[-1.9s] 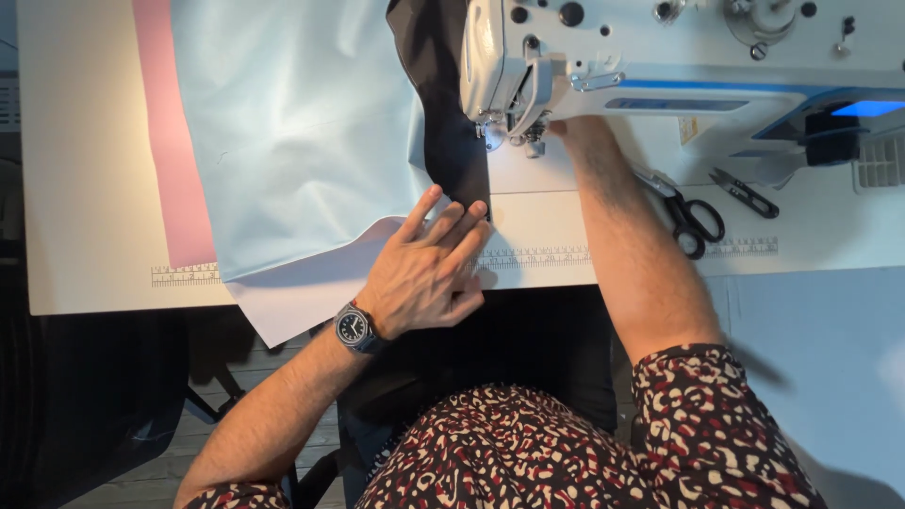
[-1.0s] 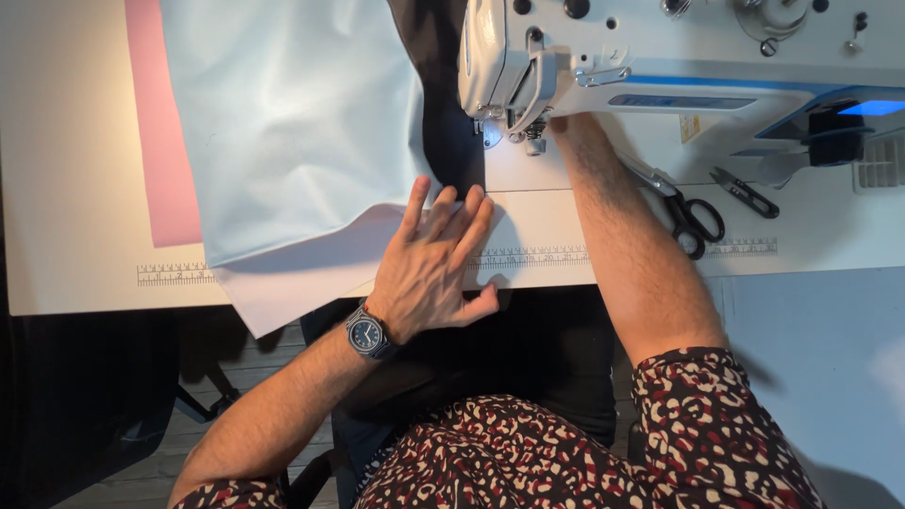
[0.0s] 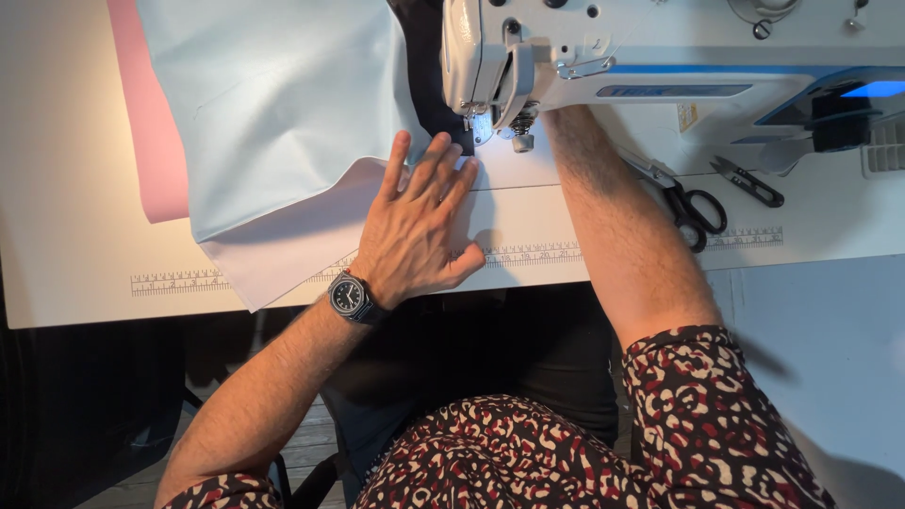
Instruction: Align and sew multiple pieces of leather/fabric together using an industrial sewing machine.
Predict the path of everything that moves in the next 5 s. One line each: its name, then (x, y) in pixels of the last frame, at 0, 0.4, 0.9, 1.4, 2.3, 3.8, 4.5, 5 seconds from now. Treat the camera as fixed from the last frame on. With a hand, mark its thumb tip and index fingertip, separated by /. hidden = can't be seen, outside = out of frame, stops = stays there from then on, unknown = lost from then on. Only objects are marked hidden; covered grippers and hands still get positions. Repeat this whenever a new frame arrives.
sewing machine's grey reverse-stitch lever: (782, 156) (782, 156) (782, 156) (782, 156) (760, 165) (771, 168) (793, 161) (805, 170)
left hand: (476, 245)/(466, 159) (481, 228)/(456, 146) (466, 221)/(456, 144) stops
right hand: (547, 11)/(491, 6) (540, 31)/(494, 24) (523, 57)/(491, 53) (518, 54)/(502, 54) (740, 216)/(732, 183) (729, 214)/(760, 183) (726, 219)/(786, 176) (724, 222)/(785, 178)

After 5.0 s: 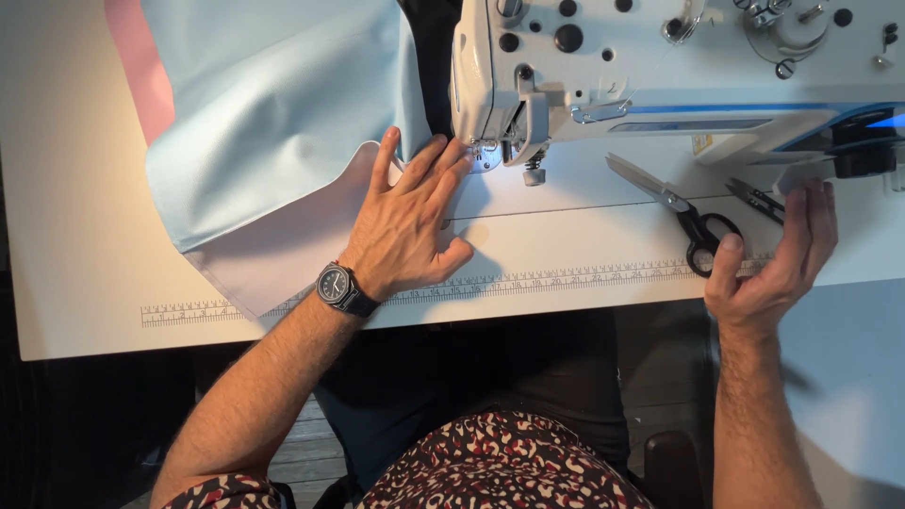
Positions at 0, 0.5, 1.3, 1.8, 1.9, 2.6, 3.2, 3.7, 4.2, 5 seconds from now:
light blue, white, black and pink leather panel assembly: (293, 116) (276, 127) (256, 197) (330, 343) (330, 343) (343, 311) (304, 299) (314, 284) (326, 294) (328, 292)
left hand: (461, 237)/(459, 156) (413, 248)/(409, 192) (267, 378)/(220, 337) (440, 503)/(434, 484) (421, 411)/(450, 378) (412, 204)/(442, 190) (422, 195)/(415, 176) (427, 160)/(426, 154) (423, 160)/(437, 150) (459, 208)/(477, 171)
right hand: (731, 234)/(794, 189) (682, 282)/(718, 254) (402, 342)/(416, 250) (533, 319)/(534, 294) (562, 313)/(563, 324) (520, 340)/(515, 361) (454, 347)/(467, 359) (461, 320)/(456, 317) (472, 320)/(466, 323) (473, 320)/(471, 326)

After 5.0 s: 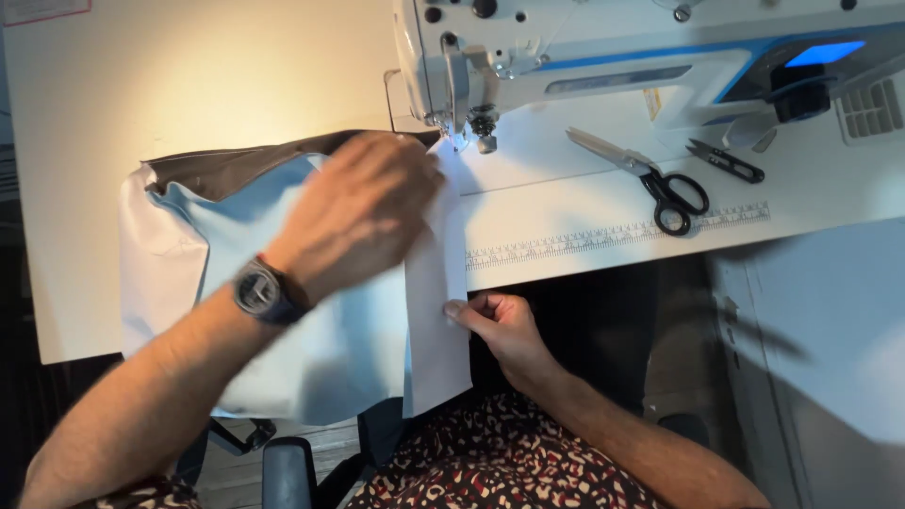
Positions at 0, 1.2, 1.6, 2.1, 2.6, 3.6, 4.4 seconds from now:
left hand: (420, 196)/(433, 162) (422, 196)/(443, 152) (420, 197)/(450, 172) (422, 205)/(439, 186) (432, 200)/(445, 174) (438, 213)/(442, 174) (439, 217)/(440, 182)
right hand: (453, 310)/(452, 317) (450, 316)/(445, 306) (454, 315)/(450, 305) (455, 319)/(452, 313) (460, 313)/(455, 311) (463, 312)/(457, 307) (704, 168)/(736, 148)

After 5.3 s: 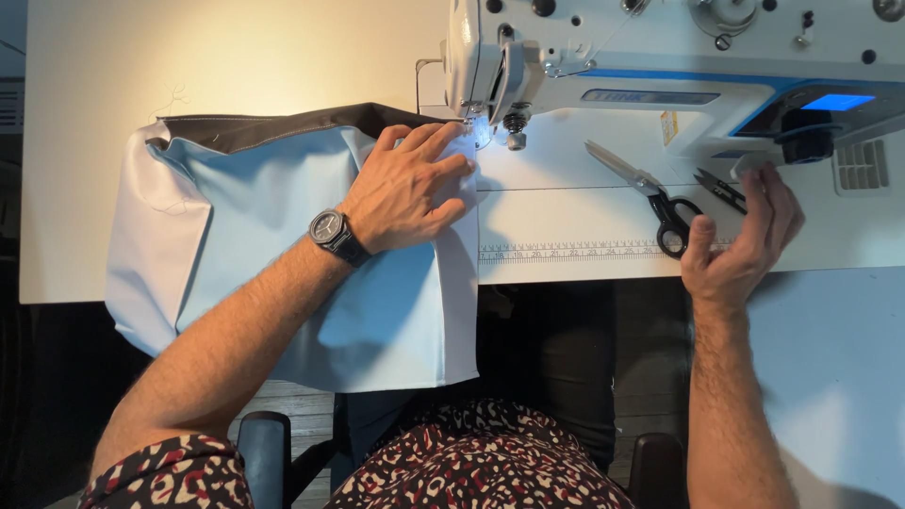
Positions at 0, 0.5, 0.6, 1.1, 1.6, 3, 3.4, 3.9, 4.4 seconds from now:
light blue, white, black and pink leather panel assembly: (303, 249) (302, 246) (302, 245) (303, 235) (299, 239) (297, 227) (294, 221) (296, 206) (297, 195)
sewing machine's grey reverse-stitch lever: (754, 165) (732, 176) (732, 177) (754, 180) stops
left hand: (454, 204)/(465, 171) (454, 202)/(465, 164) (454, 203)/(465, 165) (453, 191)/(464, 157) (449, 185)/(445, 141) (445, 151)/(443, 124) (448, 140)/(442, 111) (448, 127)/(441, 82) (448, 121)/(456, 73)
right hand: (699, 218)/(740, 177) (716, 201)/(710, 198) (708, 204)/(706, 201) (461, 303)/(449, 306) (463, 317)/(459, 323) (472, 325)/(464, 330) (473, 317)/(464, 319) (474, 310)/(467, 318) (476, 303)/(463, 322)

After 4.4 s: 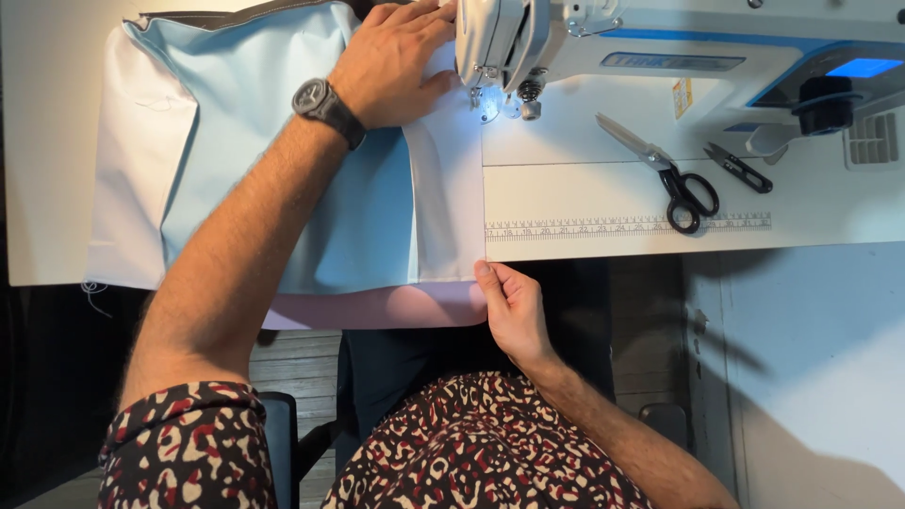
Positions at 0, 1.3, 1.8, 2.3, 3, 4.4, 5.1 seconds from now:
light blue, white, black and pink leather panel assembly: (297, 153) (274, 140) (274, 155) (279, 140) (283, 138) (280, 131) (272, 96)
left hand: (450, 77)/(459, 25) (434, 294)/(456, 248) (426, 293)/(447, 248) (423, 284)/(447, 240) (422, 286)/(450, 243) (424, 280)/(449, 236) (471, 308)/(443, 201)
right hand: (480, 265)/(466, 286) (538, 85)/(557, 98) outside outside outside (545, 157)/(519, 145) (537, 159)/(517, 144)

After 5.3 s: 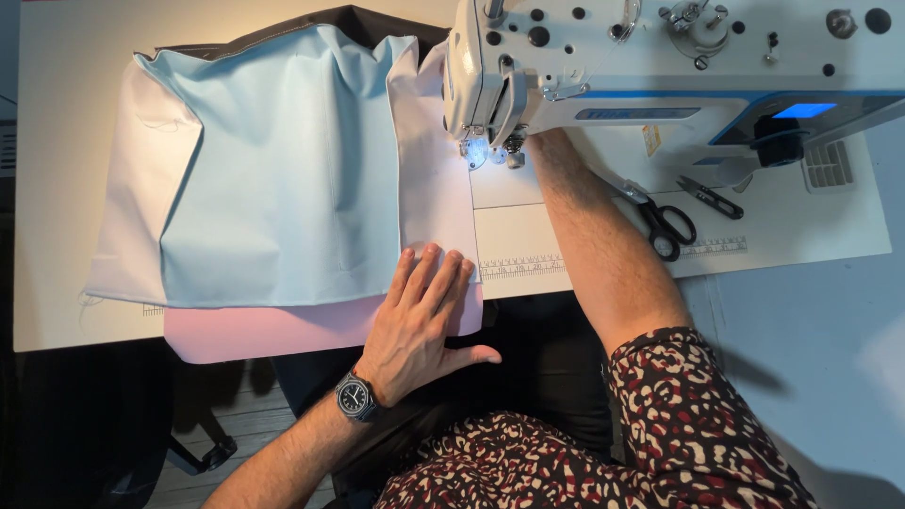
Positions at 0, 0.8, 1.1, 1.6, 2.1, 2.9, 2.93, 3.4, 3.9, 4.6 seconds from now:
light blue, white, black and pink leather panel assembly: (291, 173) (291, 151) (291, 130) (290, 101) (287, 100) (282, 95) (281, 94) (287, 80) (297, 81) (291, 101)
left hand: (497, 361)/(461, 260) (493, 336)/(457, 230) (490, 325)/(458, 219) (442, 247)/(457, 203) (439, 235)/(458, 193) (437, 218)/(452, 177) (438, 216)/(452, 175) (443, 207)/(454, 167) (442, 212)/(459, 166) (439, 219)/(460, 174)
right hand: (534, 214)/(515, 201) (518, 221)/(505, 207) (514, 218)/(503, 204) (507, 210)/(499, 197) (504, 212)/(497, 198) (501, 213)/(497, 199) (501, 211)/(497, 198) (495, 131)/(491, 116) (616, 194)/(621, 169) (714, 222)/(729, 196)

